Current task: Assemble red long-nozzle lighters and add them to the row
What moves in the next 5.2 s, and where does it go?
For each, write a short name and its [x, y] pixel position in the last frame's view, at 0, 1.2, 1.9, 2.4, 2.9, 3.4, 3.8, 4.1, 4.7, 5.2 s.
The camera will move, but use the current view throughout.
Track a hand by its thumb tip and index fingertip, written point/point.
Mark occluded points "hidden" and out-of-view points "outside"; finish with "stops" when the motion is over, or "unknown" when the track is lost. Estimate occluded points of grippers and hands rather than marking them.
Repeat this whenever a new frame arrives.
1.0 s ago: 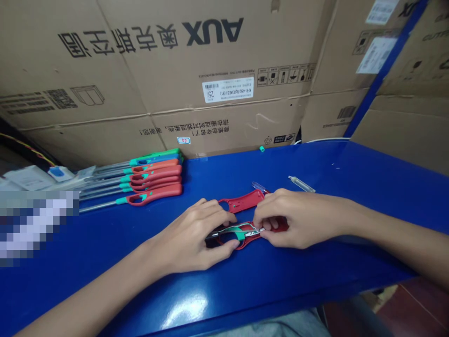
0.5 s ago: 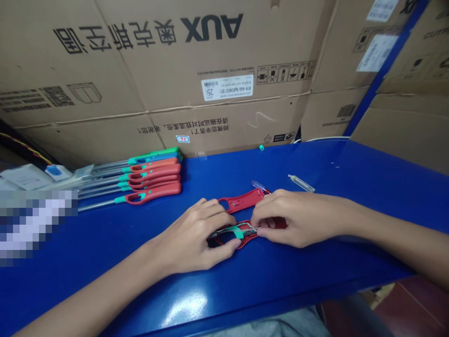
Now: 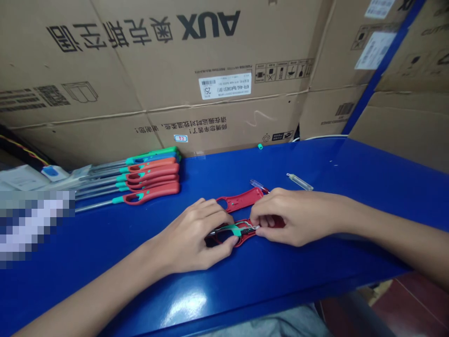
left hand: [233, 239]/[235, 232] [233, 239]/[235, 231] [233, 236]/[234, 231] [231, 236]/[234, 230] [232, 234]/[234, 227] [232, 234]/[233, 228] [232, 233]/[234, 228] [232, 234]/[234, 228] [232, 233]/[231, 231] [207, 234]/[214, 224]
right hand: [264, 231]/[269, 236] [260, 227]/[263, 234] [258, 230]/[258, 236] [253, 230]/[254, 236] [253, 228]/[253, 234] [254, 227]/[252, 234] [256, 223]/[259, 232] [257, 226]/[264, 232] [257, 227]/[258, 234] [254, 229]/[267, 235]

